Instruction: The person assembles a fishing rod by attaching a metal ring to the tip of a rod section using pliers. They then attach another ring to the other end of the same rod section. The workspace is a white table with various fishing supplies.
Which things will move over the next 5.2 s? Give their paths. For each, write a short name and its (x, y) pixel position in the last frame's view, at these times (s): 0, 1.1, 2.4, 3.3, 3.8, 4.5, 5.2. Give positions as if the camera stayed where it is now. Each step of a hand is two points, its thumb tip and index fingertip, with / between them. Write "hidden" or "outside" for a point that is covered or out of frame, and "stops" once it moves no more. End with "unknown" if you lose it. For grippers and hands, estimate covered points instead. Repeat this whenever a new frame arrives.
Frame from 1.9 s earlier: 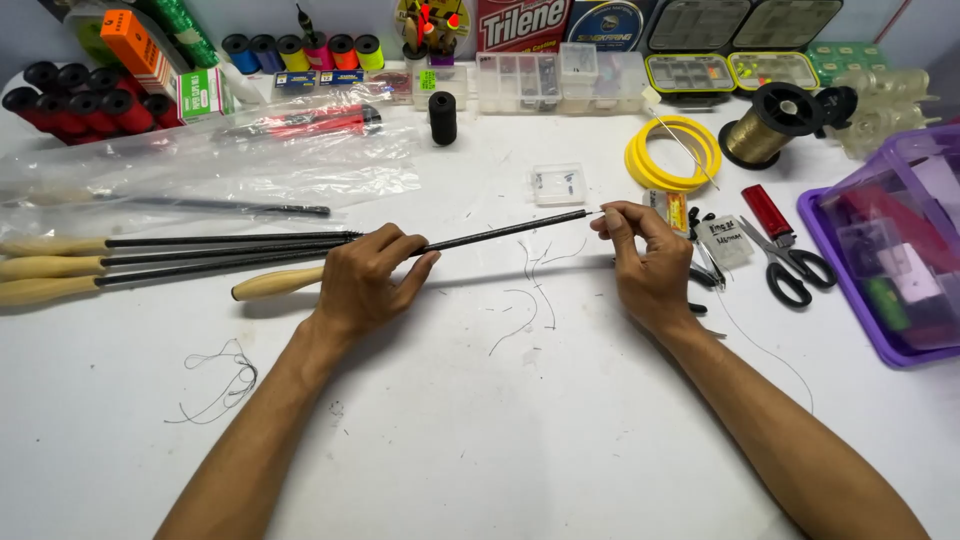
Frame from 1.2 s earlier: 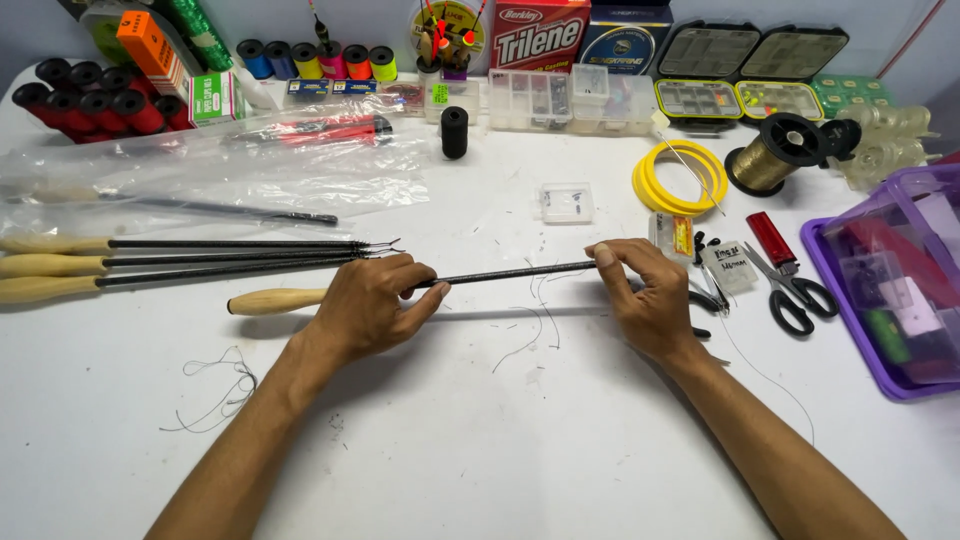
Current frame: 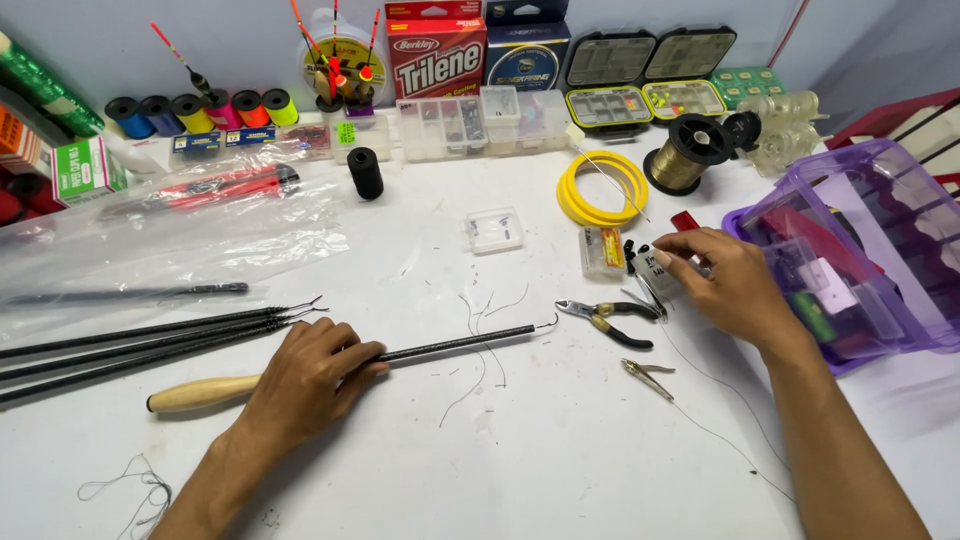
black fishing rod with wooden handle: (353, 363) (351, 351) (357, 396) (350, 407) stops
small clear hinged box of metal rings with yellow label: (603, 252) (597, 250) (577, 261) (584, 260) (577, 255) stops
left hand: (386, 368)/(379, 352) (450, 356)/(445, 333) (569, 315)/(565, 293) (574, 335)/(574, 295) (577, 340)/(576, 297) (581, 338)/(575, 300) (555, 276)/(571, 244)
right hand: (662, 258)/(657, 248) (603, 278)/(599, 240) (594, 287)/(577, 257) (602, 207)/(623, 181) (588, 267)/(583, 250) (590, 266)/(585, 252) (584, 276)/(598, 244)

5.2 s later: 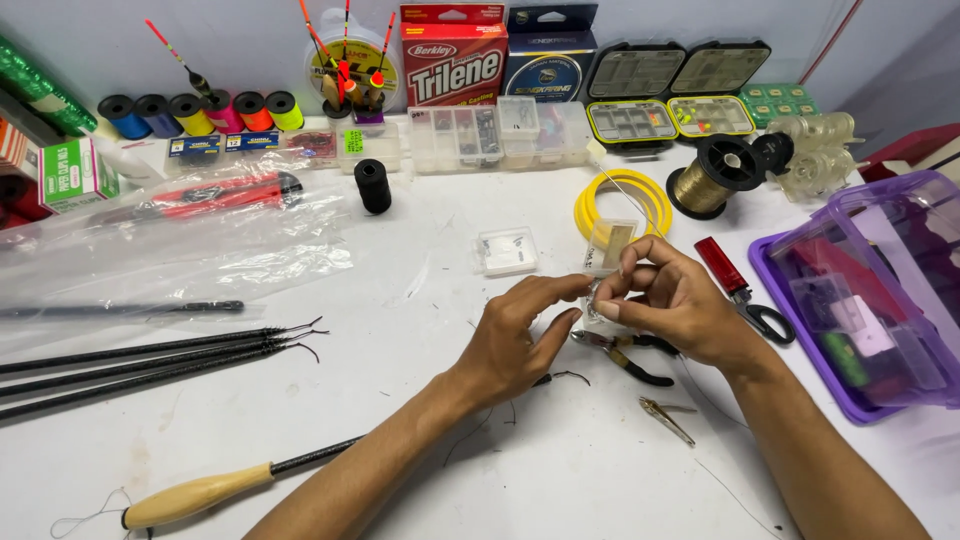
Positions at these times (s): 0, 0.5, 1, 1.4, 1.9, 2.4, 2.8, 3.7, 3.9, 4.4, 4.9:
pliers with black and yellow handles: (621, 349) (621, 349) (621, 349) (621, 349) (621, 349) (621, 349) (621, 349) (624, 347) (624, 352) (548, 382) (543, 452)
tiny metal ring: (594, 295) (592, 310) (525, 295) (506, 318) (521, 357) (526, 385) (509, 410) (432, 455) (424, 464) (473, 410) (499, 432)
left hand: (574, 313)/(594, 280) (590, 308)/(599, 286) (517, 295)/(522, 261) (498, 323)/(503, 283) (506, 372)/(499, 327) (514, 402)/(493, 368) (506, 414)/(486, 388) (427, 458)/(392, 456) (420, 467)/(379, 472) (471, 415)/(436, 398) (491, 441)/(464, 426)
right hand: (604, 311)/(621, 277) (608, 319)/(623, 276) (538, 306)/(551, 285) (521, 326)/(528, 301) (541, 358)/(556, 318) (550, 381)/(569, 350) (620, 335)/(618, 319) (634, 378)/(641, 333) (633, 374)/(616, 334) (568, 381)/(516, 383) (517, 461)/(480, 437)

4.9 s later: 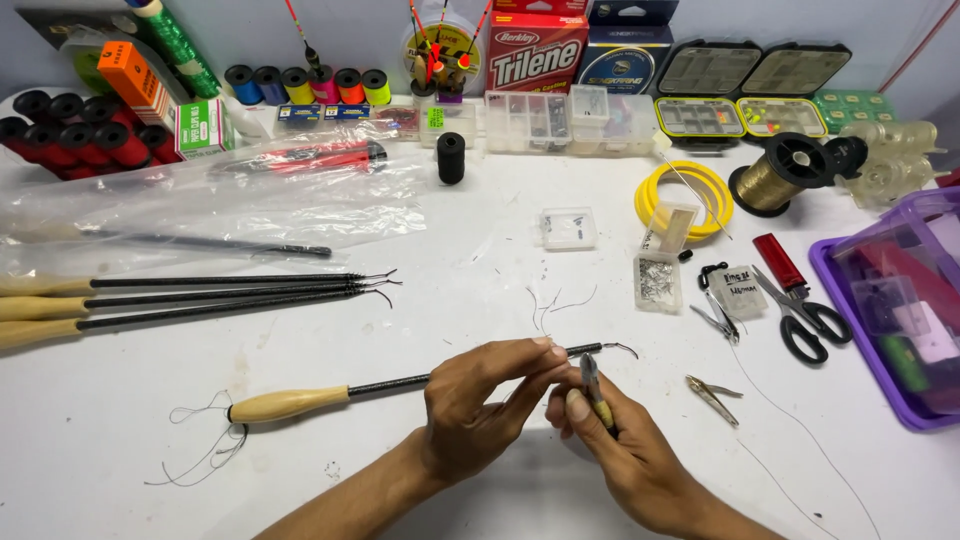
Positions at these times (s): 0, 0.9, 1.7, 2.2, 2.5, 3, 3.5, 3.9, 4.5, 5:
pliers with black and yellow handles: (598, 401) (595, 404) (596, 406) (597, 407) (596, 406) (597, 406) (590, 394) (606, 399) (664, 325) (664, 304)
left hand: (561, 370)/(544, 346) (569, 380)/(549, 350) (567, 377)/(548, 349) (567, 379)/(551, 351) (567, 380)/(551, 350) (570, 377)/(550, 344) (570, 375)/(551, 348) (585, 378)/(555, 315) (672, 285)/(666, 272) (671, 267)/(665, 257)
right hand: (576, 401)/(539, 383) (571, 401)/(563, 424) (570, 400)/(552, 414) (572, 400)/(563, 423) (572, 399)/(568, 427) (571, 397)/(554, 412) (589, 391)/(575, 428) (583, 388)/(565, 424) (634, 310)/(652, 350) (644, 288)/(649, 319)

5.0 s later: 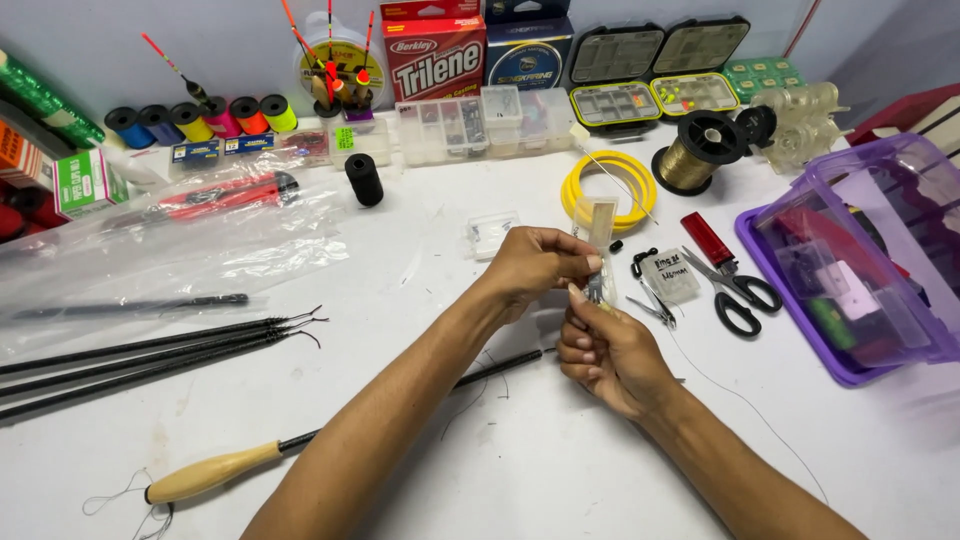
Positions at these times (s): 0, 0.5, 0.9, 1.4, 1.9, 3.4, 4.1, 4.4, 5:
black fishing rod with wooden handle: (353, 420) (353, 420) (353, 420) (353, 420) (353, 420) (351, 423) (337, 435) (303, 475) outside
pliers with black and yellow handles: (594, 305) (613, 304) (618, 303) (613, 318) (616, 321) (708, 326) (711, 385) stops
left hand: (599, 264)/(594, 254) (612, 268)/(606, 255) (585, 251)/(587, 239) (456, 283)/(465, 270) (457, 281)/(466, 269) (423, 401)/(423, 383) (384, 408)/(395, 390) (375, 437)/(380, 426) (386, 514)/(387, 503)
right hand: (573, 291)/(581, 322) (592, 297)/(583, 318) (597, 303)/(586, 323) (580, 317)/(576, 334) (579, 318)/(573, 335) (689, 318)/(701, 319) (643, 378)/(654, 342) (635, 371)/(638, 342) (543, 413)/(531, 413)

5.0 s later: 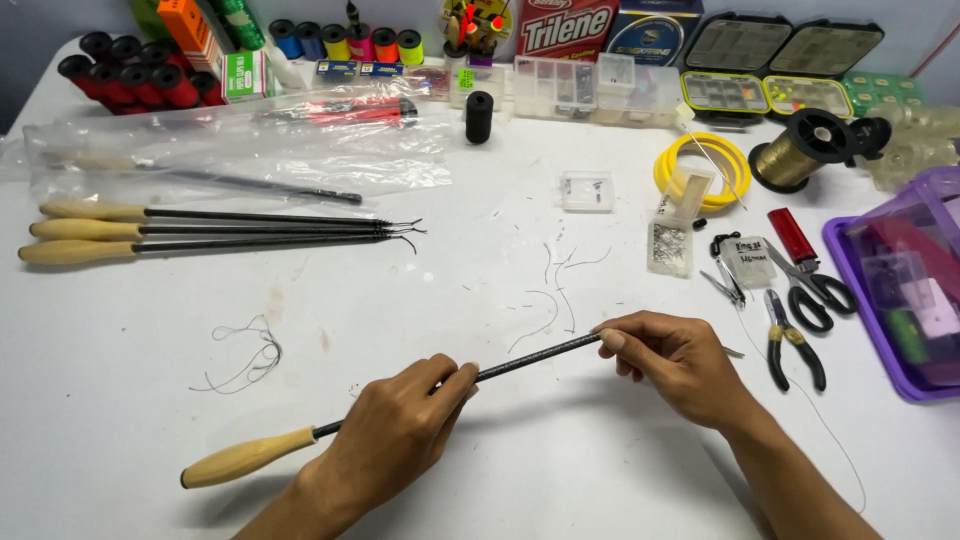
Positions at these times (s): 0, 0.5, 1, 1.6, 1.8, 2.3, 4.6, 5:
black fishing rod with wooden handle: (408, 401) (404, 362) (557, 298) (533, 272) (534, 265) (548, 239) (552, 232) (551, 229)
left hand: (464, 385)/(467, 375) (447, 349)/(487, 351) (552, 281)/(558, 301) (512, 250)/(530, 261) (531, 246)/(529, 251) (565, 329)/(601, 306) (573, 289)/(573, 310) (580, 300)/(584, 312)
right hand: (613, 339)/(597, 342) (622, 356)/(603, 339) (626, 443)/(630, 421) (561, 378)/(541, 361) (559, 365)/(544, 337) (591, 331)/(579, 308) unknown

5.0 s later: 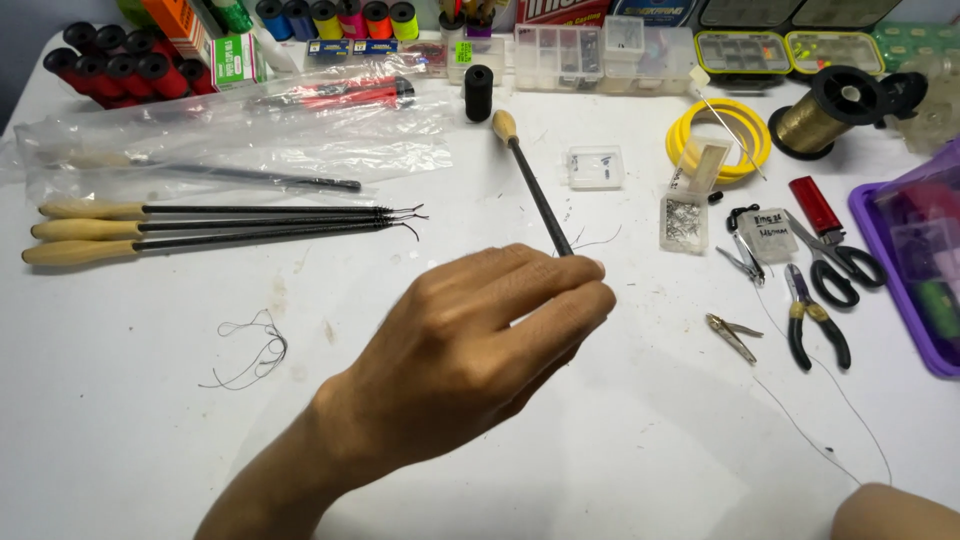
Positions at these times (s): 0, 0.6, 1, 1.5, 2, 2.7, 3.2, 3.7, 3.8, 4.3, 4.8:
black fishing rod with wooden handle: (550, 222) (558, 255) (558, 252) (559, 248) (558, 241) (560, 231) (562, 229) (562, 228) (561, 227) (560, 227) (558, 236)
left hand: (583, 300)/(588, 312) (609, 380)/(617, 383) (602, 379)/(619, 368) (605, 371)/(619, 365) (602, 357)/(616, 345) (611, 347)/(624, 326) (612, 337)/(622, 320) (612, 340)/(622, 320) (612, 341)/(622, 322) (611, 339)/(624, 320) (614, 351)/(620, 337)
right hand: (896, 349)/(935, 286) (596, 343)/(595, 310) (608, 334)/(591, 303) (613, 321)/(611, 305) (620, 309)/(609, 292) (631, 295)/(612, 273) (627, 287)/(613, 268) (627, 287)/(612, 270) (625, 288)/(612, 270) (625, 287)/(612, 269) (630, 246)/(626, 229)

